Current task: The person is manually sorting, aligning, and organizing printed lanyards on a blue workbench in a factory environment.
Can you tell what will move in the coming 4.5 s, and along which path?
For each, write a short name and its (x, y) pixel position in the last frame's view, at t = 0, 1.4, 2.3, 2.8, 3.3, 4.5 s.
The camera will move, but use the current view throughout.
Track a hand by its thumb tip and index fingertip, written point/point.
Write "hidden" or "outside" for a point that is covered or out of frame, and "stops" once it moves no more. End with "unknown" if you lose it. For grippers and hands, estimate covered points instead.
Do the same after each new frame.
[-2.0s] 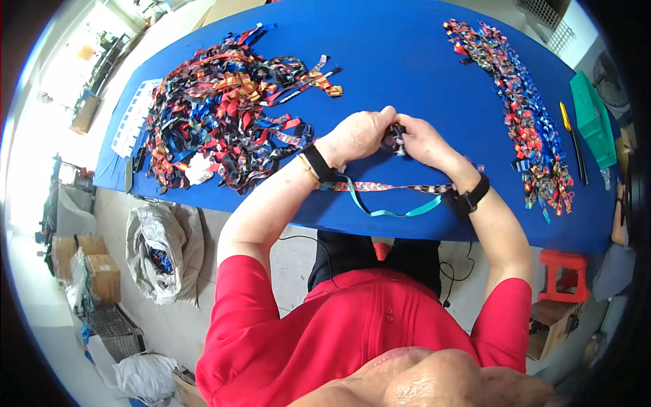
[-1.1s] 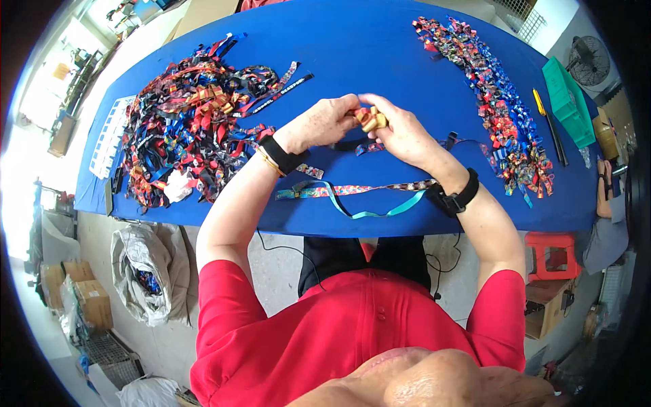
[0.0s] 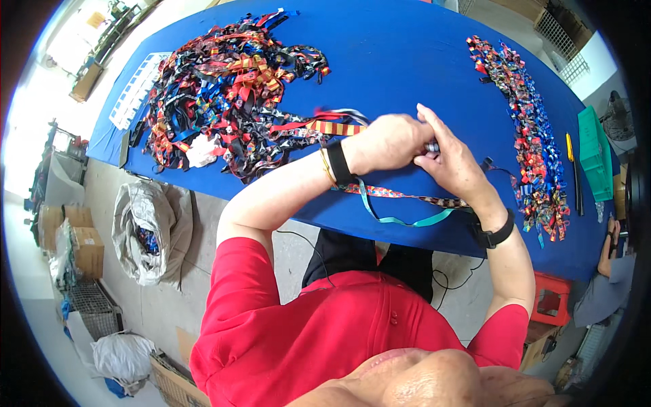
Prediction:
red cartoon-print lanyard: hidden (392, 100) (398, 210) (397, 194) (406, 192) (406, 192)
teal lanyard: (392, 220) (392, 220) (392, 220) (418, 204) (440, 204) (440, 204)
pink and white patterned lanyard: (393, 193) (393, 193) (393, 193) (398, 186) (409, 195) (409, 195)
blue lanyard with yellow logos: (431, 149) (361, 143) (361, 143) (361, 143) (361, 143) (350, 125)
left hand: (418, 147)/(421, 141) (367, 85)/(366, 81) (343, 194)/(345, 161) (333, 188)/(324, 162) (316, 185)/(324, 156) (334, 167)/(331, 160)
right hand: (422, 155)/(423, 108) (414, 147)/(417, 112) (480, 208)/(490, 191) (467, 208)/(470, 204) (485, 193)/(483, 177) (485, 142)/(488, 134)

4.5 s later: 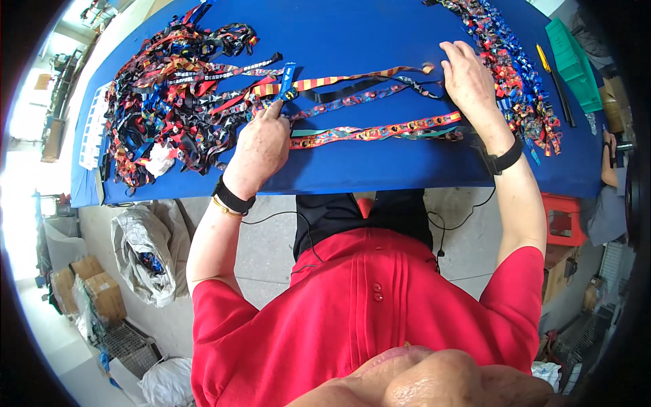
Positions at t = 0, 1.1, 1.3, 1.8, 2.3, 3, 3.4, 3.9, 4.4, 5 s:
red cartoon-print lanyard: (371, 132) (371, 132) (371, 132) (362, 133) (365, 136) (369, 131) (375, 140) (379, 152) stops
teal lanyard: (409, 136) (409, 136) (409, 136) (409, 136) (409, 136) (409, 136) (409, 136) (409, 136) (391, 136) (386, 141)
blue lanyard with yellow logos: (287, 83) (260, 95) stops
left hand: (285, 131)/(281, 125) (313, 89)/(317, 82) (291, 87)/(292, 81) (299, 152)/(296, 143) (305, 150)/(300, 145) (334, 153)/(337, 140) (321, 147)/(323, 138) (295, 154)/(287, 151) (295, 138)/(298, 120) (296, 134)/(294, 129)
right hand: (442, 61)/(443, 52) (420, 106)/(423, 89) (438, 89)/(436, 75) (410, 137)/(408, 121) (413, 130)/(412, 116) (401, 125)/(399, 116) (440, 146)/(438, 134) (470, 156)/(462, 142) (466, 132)/(463, 120) (469, 129)/(466, 122)

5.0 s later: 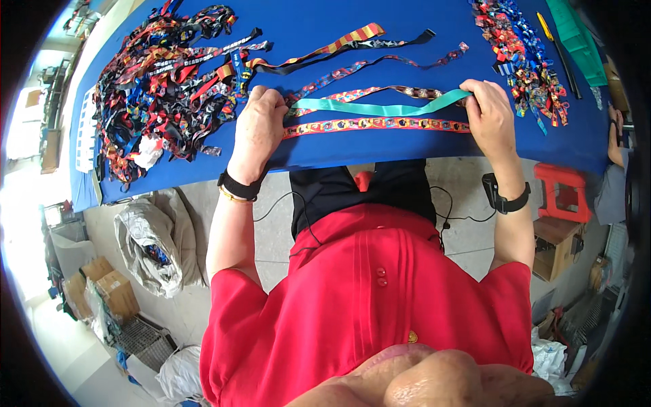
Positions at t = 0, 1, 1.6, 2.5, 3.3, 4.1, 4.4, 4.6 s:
teal lanyard: (378, 110) (367, 109) (367, 109) (381, 94) (385, 100) (365, 110) stops
left hand: (282, 109)/(281, 104) (294, 107)/(304, 92) (288, 112)/(289, 109) (316, 109)/(315, 92) (300, 108)/(297, 105) (260, 124)/(260, 121) (251, 120)/(247, 115) (236, 106)/(227, 96)
right hand: (470, 95)/(466, 87) (414, 88)/(411, 78) (421, 69)/(420, 65) (453, 85)/(453, 85) (457, 96)/(459, 99) (466, 107)/(468, 108) (475, 103)/(481, 100) (473, 97)/(479, 96)

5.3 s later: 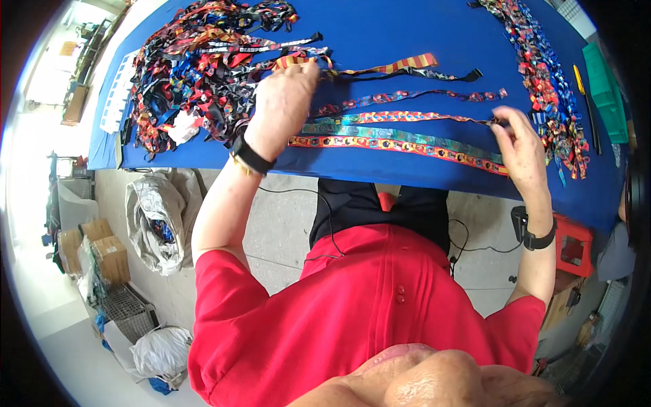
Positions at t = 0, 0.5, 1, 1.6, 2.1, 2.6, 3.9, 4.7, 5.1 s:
black lanyard with blue-white print: (402, 70) (402, 70) hidden hidden (335, 76) (352, 83) (391, 75) stops
red and yellow striped lanyard: (366, 71) (366, 71) (366, 71) (366, 71) (366, 71) (366, 71) (233, 68) (194, 73) (194, 73)
blue lanyard with yellow logos: (328, 73) (386, 86) (322, 74) (284, 84) (248, 76) (264, 83) hidden hidden hidden
red and black lanyard: (291, 84) (320, 91) (299, 101) (298, 102) (215, 110) (234, 78) hidden hidden hidden
left hand: (306, 85)/(310, 76) (280, 84)/(285, 75) (292, 80)/(299, 64) (276, 97)/(264, 84) (172, 60)/(172, 43) (231, 105)/(225, 90) (177, 56)/(178, 58) (303, 35)/(303, 16) (278, 40)/(277, 40)
right hand: (495, 130)/(496, 117) (416, 91)/(420, 88) (343, 73)/(352, 64) (327, 87)/(321, 69) (328, 82)/(321, 67) (369, 64)/(368, 54) (430, 74)/(429, 64) (435, 92)/(429, 73) (434, 91)/(428, 71)

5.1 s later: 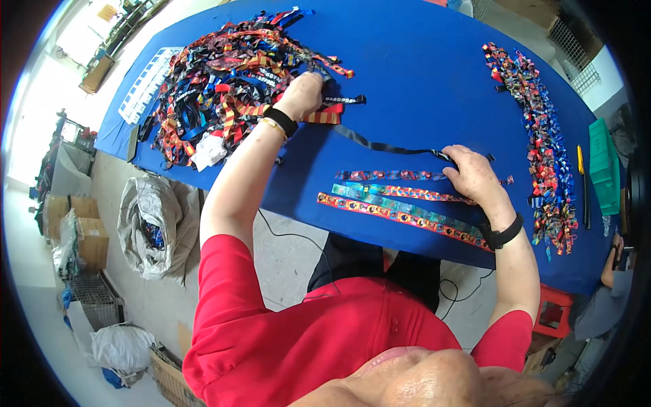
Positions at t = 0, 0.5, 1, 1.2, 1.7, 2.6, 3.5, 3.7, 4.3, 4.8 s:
black lanyard with multicolor print: (319, 75) (404, 135) (385, 130) (407, 134) (403, 133) (403, 133) (403, 133) (403, 133) (415, 135) (422, 135)
black lanyard with white lettering: (341, 100) (331, 104) (310, 100) (310, 100) (310, 100) (310, 100) (310, 100) (310, 100) hidden hidden
left hand: (316, 89)/(315, 88) (389, 134)/(398, 123) (390, 146)/(392, 122) (322, 106)/(322, 100) (330, 101)/(335, 100) (281, 63)/(283, 51) (270, 83)/(268, 80) (274, 110)/(274, 98) (338, 101)/(333, 88) (351, 143)/(348, 135)
right hand: (449, 170)/(446, 151) (411, 145)/(403, 135) (396, 129)/(388, 120) (438, 115)/(438, 111) (397, 147)/(395, 102) (430, 154)/(432, 133) (431, 146)/(429, 124) (436, 154)/(435, 132) (432, 147)/(430, 129) (458, 143)/(455, 127)

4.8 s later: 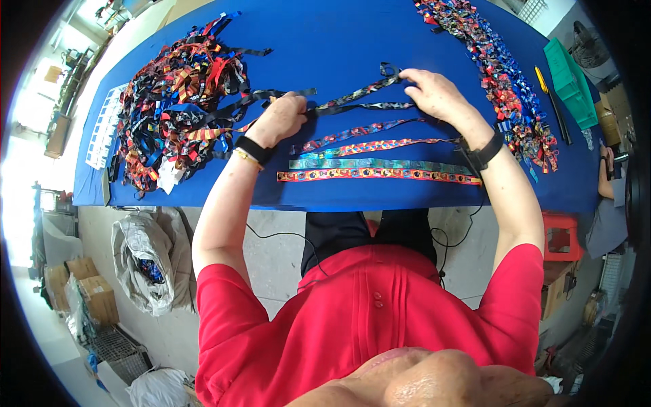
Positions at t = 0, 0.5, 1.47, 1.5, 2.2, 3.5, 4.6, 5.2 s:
black lanyard with blue-white print: (366, 106) (340, 111) (335, 114) stops
black lanyard with multicolor print: (366, 91) (335, 107) (362, 98) stops
left hand: (302, 119)/(298, 113) (287, 138)/(284, 132) (199, 143)/(194, 118) (203, 147)/(200, 124) (278, 184)/(269, 166) (278, 183)/(268, 165) (273, 178)/(269, 163) (280, 168)/(278, 155)
right hand: (406, 89)/(400, 76) (376, 97)/(364, 87) (462, 144)/(462, 120) (465, 145)/(465, 121) (474, 150)/(472, 136) (466, 154)/(466, 145) stops

